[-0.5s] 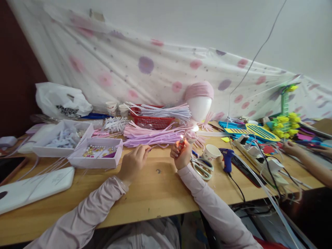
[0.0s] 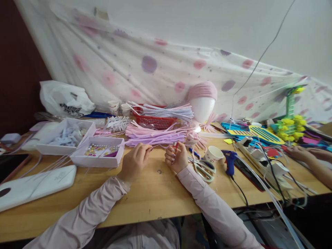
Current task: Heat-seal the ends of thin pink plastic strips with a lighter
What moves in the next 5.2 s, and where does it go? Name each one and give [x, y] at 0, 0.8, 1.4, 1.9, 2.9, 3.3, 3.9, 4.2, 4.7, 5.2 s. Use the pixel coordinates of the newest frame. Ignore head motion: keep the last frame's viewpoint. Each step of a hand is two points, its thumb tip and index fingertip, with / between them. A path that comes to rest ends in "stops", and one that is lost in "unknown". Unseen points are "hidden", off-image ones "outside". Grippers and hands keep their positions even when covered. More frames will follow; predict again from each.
red lighter: [175, 148] [169, 151] [174, 147] [167, 152] [175, 148] [171, 152] [168, 153] [164, 154] [170, 152] [170, 152]
right hand: [177, 141]/[175, 151] [170, 147]/[168, 150] [176, 142]/[174, 147] [157, 153]/[158, 150] [168, 144]/[165, 147] [170, 145]/[168, 153] [167, 147]/[165, 153] [164, 148]/[161, 155] [171, 145]/[167, 151] [170, 144]/[168, 152]

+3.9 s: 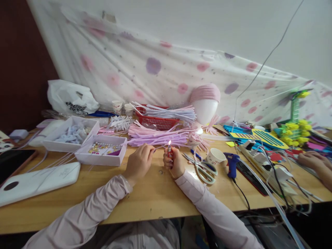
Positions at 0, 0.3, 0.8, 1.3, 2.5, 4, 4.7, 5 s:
red lighter: [170, 154] [167, 154] [172, 153] [173, 152] [175, 151] [170, 153] [175, 150] [177, 149]
left hand: [153, 151]/[154, 152] [153, 152]/[155, 152] [153, 151]/[154, 152] [152, 151]/[154, 152] [159, 152]/[158, 156] [161, 152]/[161, 156] [162, 156]/[157, 160] [157, 153]/[155, 156]
right hand: [170, 147]/[167, 154] [166, 149]/[163, 155] [173, 145]/[169, 152] [173, 145]/[170, 152] [175, 144]/[173, 152] [160, 152]/[158, 153] [165, 148]/[167, 150] [168, 146]/[173, 152]

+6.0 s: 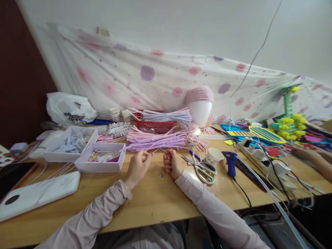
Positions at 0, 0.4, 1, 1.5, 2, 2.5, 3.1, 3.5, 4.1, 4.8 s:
left hand: [151, 155]/[148, 159] [153, 156]/[150, 160] [153, 156]/[150, 160] [153, 156]/[150, 160] [153, 157]/[150, 160] [152, 156]/[149, 159] [151, 156]/[148, 159] [152, 155]/[148, 159] [151, 154]/[148, 158] [155, 156]/[155, 163]
right hand: [168, 150]/[166, 157] [169, 149]/[166, 155] [166, 148]/[163, 155] [171, 146]/[168, 152] [164, 149]/[164, 155] [168, 147]/[165, 154] [160, 151]/[161, 158] [170, 146]/[167, 153] [165, 147]/[164, 156] [157, 155]/[158, 157]

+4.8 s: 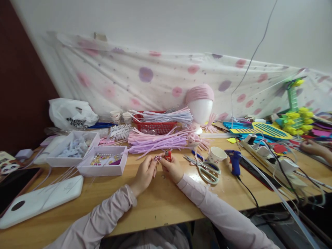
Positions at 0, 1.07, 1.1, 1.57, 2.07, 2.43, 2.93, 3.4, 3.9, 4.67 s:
red lighter: [168, 156] [169, 155] [169, 155] [166, 155] [165, 161] [166, 160] [163, 159] [159, 164] [164, 161] hidden
left hand: [156, 158]/[157, 164] [158, 163]/[155, 171] [158, 164]/[154, 171] [152, 171]/[148, 178] [145, 161]/[146, 163] [147, 162]/[146, 165] [147, 164]/[147, 167] stops
right hand: [158, 157]/[159, 159] [159, 155]/[164, 158] [159, 155]/[164, 158] [156, 159]/[161, 160] [162, 154]/[163, 166] [163, 152]/[162, 160] [161, 153]/[162, 161] [157, 159]/[158, 166] [162, 152]/[162, 161] unknown

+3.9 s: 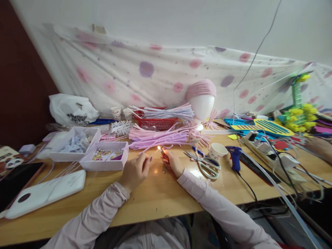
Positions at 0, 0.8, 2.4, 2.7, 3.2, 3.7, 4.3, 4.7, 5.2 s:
red lighter: [165, 156] hidden [160, 157] [171, 152] [166, 158] [168, 160] [178, 175] [170, 173] [197, 191]
thin pink plastic strip: [154, 154] [154, 154] [153, 155] [153, 156] [155, 161] [157, 161] [163, 171] [158, 167] [170, 172]
left hand: [149, 159]/[148, 162] [149, 160]/[149, 162] [150, 160]/[149, 162] [149, 160]/[149, 161] [152, 162]/[150, 166] [154, 165]/[155, 165] [155, 167]/[157, 166] [151, 163]/[153, 162] [150, 160]/[153, 152]

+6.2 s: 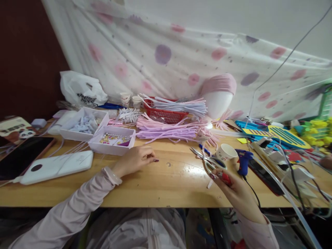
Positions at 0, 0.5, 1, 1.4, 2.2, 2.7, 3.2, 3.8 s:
red lighter: [224, 177] [208, 130] [200, 133] [194, 139] [188, 139] [186, 141] stops
thin pink plastic strip: [182, 166] [174, 136] [170, 135] [169, 136] [166, 137] stops
left hand: [158, 159]/[154, 160] [145, 145]/[150, 147] [147, 141]/[149, 141] [145, 138]/[147, 137] [147, 144]/[149, 142] stops
right hand: [212, 178]/[211, 179] [197, 130]/[202, 137] [191, 129]/[196, 138] [193, 131]/[191, 141] [187, 135]/[186, 141] [185, 135]/[183, 142] stops

